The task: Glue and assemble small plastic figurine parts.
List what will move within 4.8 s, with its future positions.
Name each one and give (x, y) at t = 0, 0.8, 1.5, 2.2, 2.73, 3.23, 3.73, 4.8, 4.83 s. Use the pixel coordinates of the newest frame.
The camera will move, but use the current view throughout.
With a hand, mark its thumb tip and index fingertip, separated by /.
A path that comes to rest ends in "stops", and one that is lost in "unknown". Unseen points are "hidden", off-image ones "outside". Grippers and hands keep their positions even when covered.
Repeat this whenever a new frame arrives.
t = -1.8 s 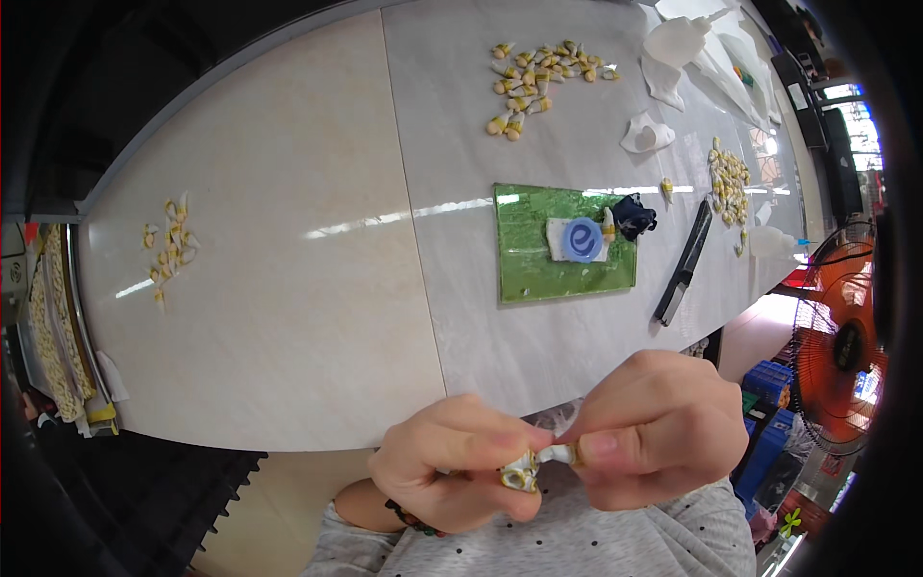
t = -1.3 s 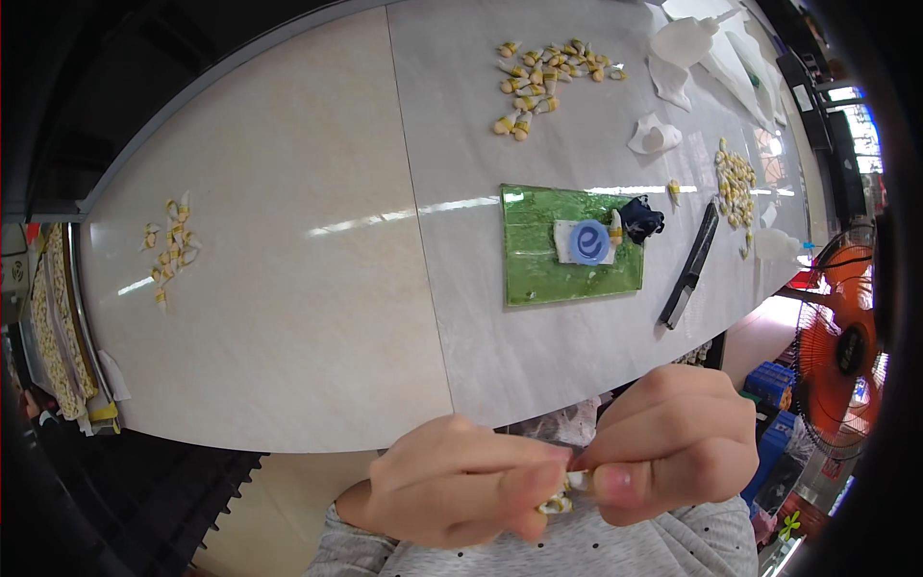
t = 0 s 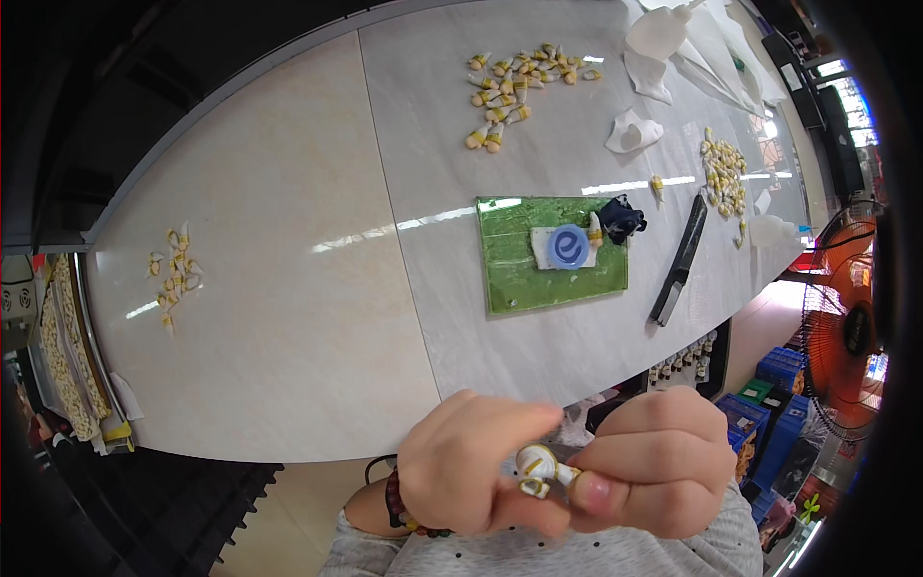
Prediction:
white and gold figurine torso: (537, 469) (496, 443) (536, 445) (568, 453) (581, 438) (568, 458) (562, 463) (489, 508) (462, 503)
white and gold figurine limb: (568, 476) (606, 281) (603, 359) (589, 453) (599, 442) (596, 452) (573, 490) (521, 516) (493, 511)
round white gold-rimmed figurine part: hidden hidden (475, 445) hidden hidden hidden (486, 466) (426, 479) (403, 475)
left hand: (574, 487)/(537, 417) (502, 478)/(507, 436) (526, 480)/(559, 423) (568, 474)/(582, 427) (588, 468)/(587, 414) (583, 463)/(569, 381) (550, 479)/(576, 430) (482, 549)/(507, 470) (462, 549)/(485, 467)
right hand: (549, 472)/(593, 481) (638, 292)/(647, 293) (620, 287)/(640, 289) (592, 456)/(609, 450) (611, 445)/(621, 439) (584, 437)/(613, 454) (586, 483)/(603, 460) (642, 276)/(640, 211) (564, 235)/(533, 169)

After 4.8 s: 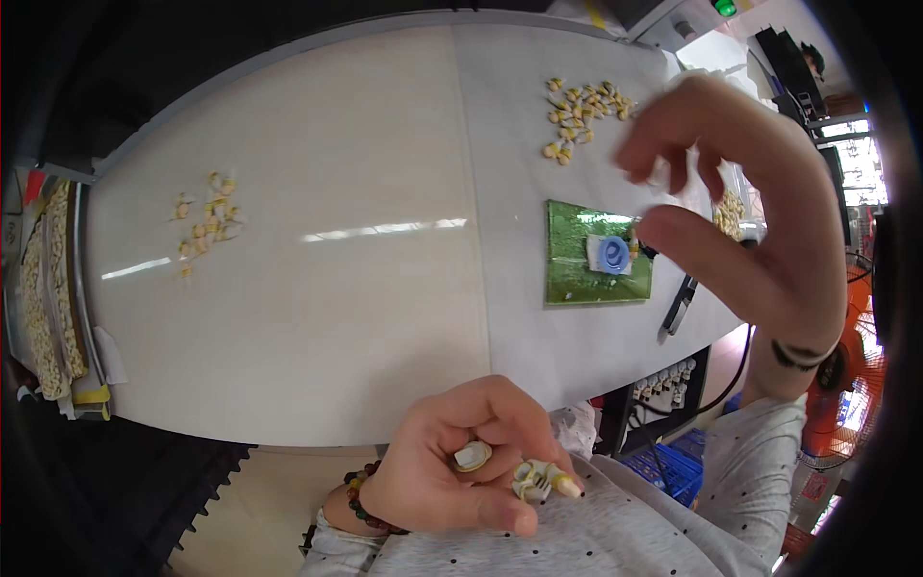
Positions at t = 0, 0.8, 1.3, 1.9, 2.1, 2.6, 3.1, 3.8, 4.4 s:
white and gold figurine torso: (534, 480) (414, 490) (471, 456) (556, 446) (550, 448) (547, 429) (593, 445) (632, 453) (640, 464)
white and gold figurine limb: (565, 485) (444, 487) (500, 446) (573, 441) (569, 445) (572, 424) (622, 443) hidden hidden
white and gold figurine limb: hidden hidden hidden (670, 273) (648, 263) (658, 322) (663, 421) hidden hidden
round white gold-rimmed figurine part: (472, 456) (375, 480) (425, 458) (502, 440) (527, 432) (512, 419) (548, 431) hidden hidden
left hand: (534, 527)/(555, 444) (371, 527)/(444, 464) (428, 480)/(496, 422) (485, 426)/(574, 440) (467, 448)/(564, 437) (508, 467)/(554, 401) (569, 440)/(603, 430) (614, 436)/(628, 441) (628, 441)/(634, 460)
right hand: (664, 236)/(654, 183) (265, 185)/(261, 173) (681, 250)/(666, 256) (689, 279)/(681, 257) (673, 267)/(673, 255) (648, 270)/(646, 255) (684, 393)/(695, 386) (659, 395)/(665, 412) (676, 412)/(671, 434)

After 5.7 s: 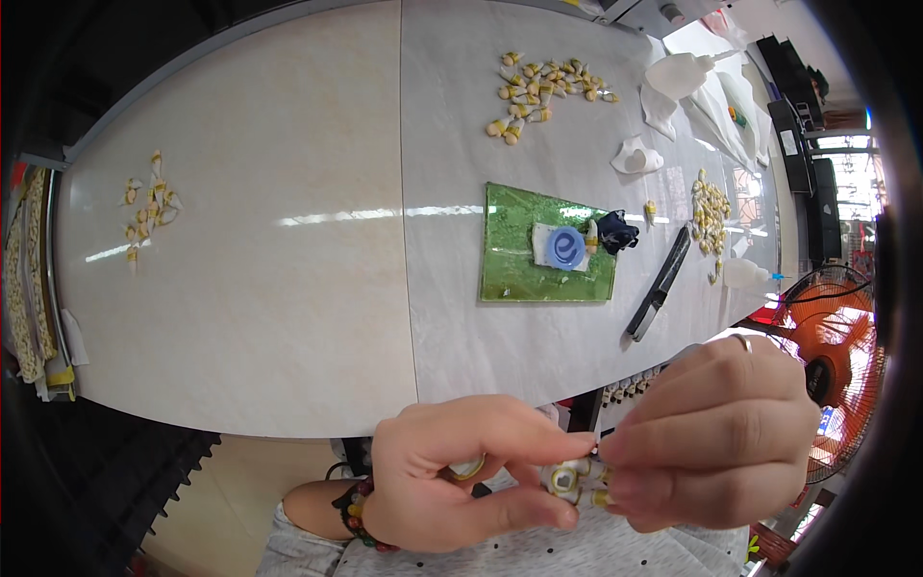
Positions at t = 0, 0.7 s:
white and gold figurine torso: (567, 482) (540, 493)
white and gold figurine limb: (594, 499) (562, 522)
white and gold figurine limb: (596, 470) (575, 497)
left hand: (566, 517)/(570, 436) (529, 540)/(563, 451)
right hand: (608, 485)/(632, 479) (579, 501)/(614, 493)

